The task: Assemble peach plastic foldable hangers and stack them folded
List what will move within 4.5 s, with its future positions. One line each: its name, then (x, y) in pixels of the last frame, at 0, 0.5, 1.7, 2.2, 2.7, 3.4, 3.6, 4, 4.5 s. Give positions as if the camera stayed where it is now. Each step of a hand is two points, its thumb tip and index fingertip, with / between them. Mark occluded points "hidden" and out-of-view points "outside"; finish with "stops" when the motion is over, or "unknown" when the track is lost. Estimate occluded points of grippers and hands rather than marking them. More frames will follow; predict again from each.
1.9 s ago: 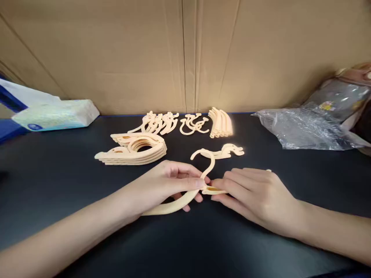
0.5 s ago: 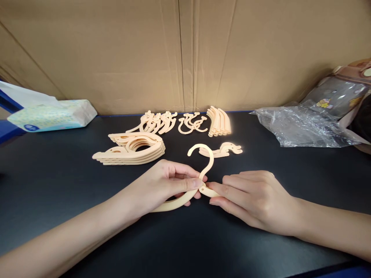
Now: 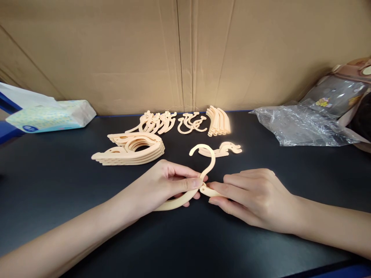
peach foldable hanger body with hook: (199, 185) (200, 186) (204, 186) (205, 187) (206, 187) (212, 192) (229, 197) (233, 191) (233, 178)
left hand: (210, 181)/(211, 191) (210, 184)/(210, 195) (209, 189)/(208, 196) (207, 191)/(209, 194) (206, 191)/(208, 196) (211, 204)/(213, 198) (211, 211)/(214, 198) (213, 244)/(215, 216) (200, 189)/(202, 191)
right hand: (216, 199)/(212, 190) (215, 197)/(214, 191) (216, 192)/(216, 187) (216, 191)/(214, 181) (215, 196)/(209, 176) (214, 194)/(217, 183) (220, 180)/(224, 178) (230, 168)/(224, 170) (237, 165)/(230, 166)

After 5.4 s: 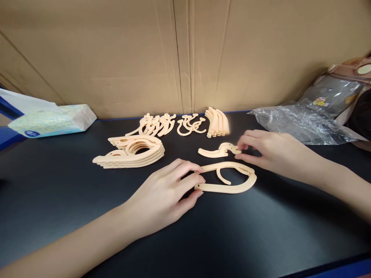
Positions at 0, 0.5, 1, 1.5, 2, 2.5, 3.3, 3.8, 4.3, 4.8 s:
peach foldable hanger body with hook: (231, 178) (232, 178) (222, 170) (219, 178) (226, 174) (229, 169) (233, 158) (233, 158) (232, 159) (230, 161)
peach notched hanger end piece: (223, 148) (225, 146) (214, 196) (196, 177) (193, 173) (190, 168) (195, 186) (196, 188) (196, 192) (196, 195)
left hand: (200, 188)/(206, 188) (201, 192)/(209, 189) (208, 199)/(215, 188) (193, 182)/(190, 190) (192, 178)/(191, 184) (189, 172)/(192, 173) (191, 193)/(194, 197) (191, 194)/(189, 202) (203, 197)/(193, 200) (207, 200)/(189, 203)
right hand: (239, 154)/(243, 153) (237, 151)/(241, 155) (222, 184)/(231, 200) (221, 194)/(225, 196) (227, 205)/(220, 198) (229, 195)/(222, 197) (222, 189)/(219, 186) (222, 190)/(216, 183) (218, 194)/(214, 185) (218, 196)/(215, 190)

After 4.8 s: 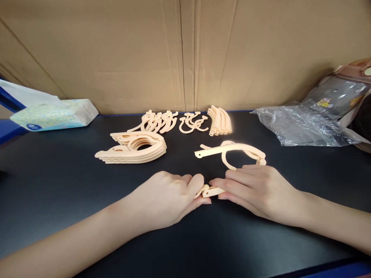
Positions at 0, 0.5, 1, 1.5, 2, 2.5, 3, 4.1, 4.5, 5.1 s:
peach foldable hanger body with hook: (233, 159) (230, 164) (229, 166) (229, 167) (228, 167) (229, 166) (229, 166) (230, 166) (230, 167) (240, 182)
peach notched hanger end piece: (199, 192) (200, 193) (202, 195) (202, 195) (202, 196) (201, 193) (200, 195) (199, 200) (205, 198) (143, 191)
left hand: (210, 197)/(192, 199) (208, 199)/(188, 197) (209, 199)/(189, 196) (209, 200)/(188, 198) (209, 200)/(187, 199) (209, 196)/(189, 196) (207, 194)/(188, 198) (209, 201)/(189, 201) (211, 202)/(198, 206) (209, 202)/(195, 205)
right hand: (221, 193)/(217, 187) (222, 194)/(216, 189) (225, 195)/(214, 192) (225, 195)/(214, 194) (225, 196)/(214, 195) (225, 194)/(214, 194) (224, 196)/(213, 191) (225, 196)/(213, 190) (220, 199)/(222, 198) (235, 163)/(228, 166)

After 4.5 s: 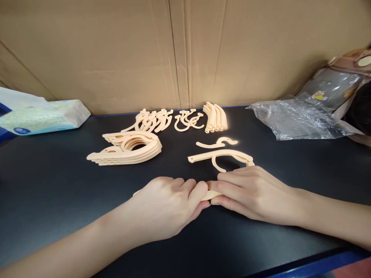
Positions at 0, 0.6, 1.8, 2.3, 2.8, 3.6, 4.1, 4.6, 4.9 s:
peach foldable hanger body with hook: (224, 164) (234, 180) (238, 183) (240, 187) (237, 187) (237, 188) (237, 188) (237, 187) (237, 185)
peach notched hanger end piece: (200, 197) (135, 193) (206, 175) (216, 183) (206, 184) (208, 182) (208, 182) (216, 184) (222, 189)
left hand: (205, 201)/(193, 205) (204, 201)/(190, 204) (192, 181)/(208, 170) (191, 193)/(218, 194) (214, 234)/(211, 199) (205, 214)/(211, 196) (204, 212)/(210, 198) (202, 208)/(213, 196) (202, 206)/(216, 198)
right hand: (214, 197)/(217, 196) (229, 161)/(222, 164) (237, 153)/(227, 157) (236, 153)/(225, 156) (235, 154)/(224, 156) (236, 155)/(220, 148) (235, 156)/(220, 148) stops

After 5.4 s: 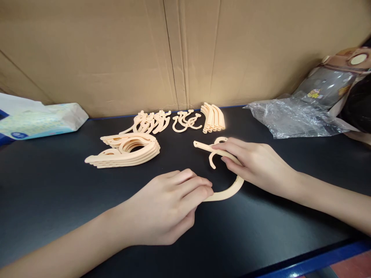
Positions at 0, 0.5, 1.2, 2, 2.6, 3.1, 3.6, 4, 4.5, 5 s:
peach foldable hanger body with hook: (232, 181) (220, 175) (216, 182) (187, 190) (184, 186) (183, 186) (183, 183) (194, 182) (198, 180) (199, 177)
peach notched hanger end piece: (212, 194) (201, 172) (198, 169) (192, 168) (190, 161) (192, 163) (194, 162) (197, 159) stops
peach notched hanger end piece: (218, 140) (218, 140) (218, 140) (218, 140) (216, 142) (224, 148) (225, 158) (226, 164) (218, 160) (226, 153)
left hand: (196, 201)/(212, 197) (190, 177)/(197, 171) (191, 175)/(193, 171) (184, 175)/(190, 169) (179, 168)/(187, 168) (175, 169)/(187, 170) (176, 167)/(189, 166) (189, 177)/(197, 169) (200, 188)/(198, 188) (198, 184)/(192, 189)
right hand: (229, 156)/(211, 150) (225, 160)/(211, 157) (219, 170)/(209, 165) (216, 189)/(206, 181) (219, 161)/(214, 145) (225, 151)/(222, 148) (234, 160)/(224, 159) (240, 163)/(214, 157) (222, 163)/(220, 165) (230, 157)/(230, 158)

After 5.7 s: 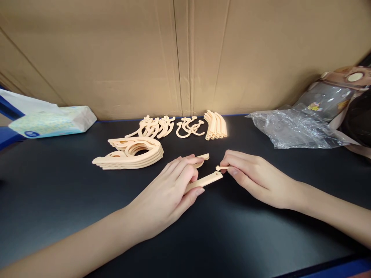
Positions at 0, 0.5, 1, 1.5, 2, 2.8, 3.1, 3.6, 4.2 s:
peach foldable hanger body with hook: (202, 179) (202, 180) (205, 181) (205, 182) (205, 183) (207, 187) stops
peach notched hanger end piece: (199, 163) (199, 163) (200, 166) (200, 168) (201, 167) (203, 170) stops
peach notched hanger end piece: (225, 168) (228, 172) (228, 175) (228, 179) (228, 181) (231, 184) stops
left hand: (200, 188)/(193, 193) (200, 189)/(199, 189) (200, 190)/(200, 194) (201, 192)/(199, 196) (200, 190)/(201, 195) stops
right hand: (229, 169)/(228, 179) (220, 185)/(229, 186) (219, 184)/(229, 188) (222, 184)/(232, 191) (223, 183)/(231, 188) (224, 186)/(228, 187) (220, 190)/(229, 188) (218, 191)/(230, 194) (220, 193)/(222, 194)

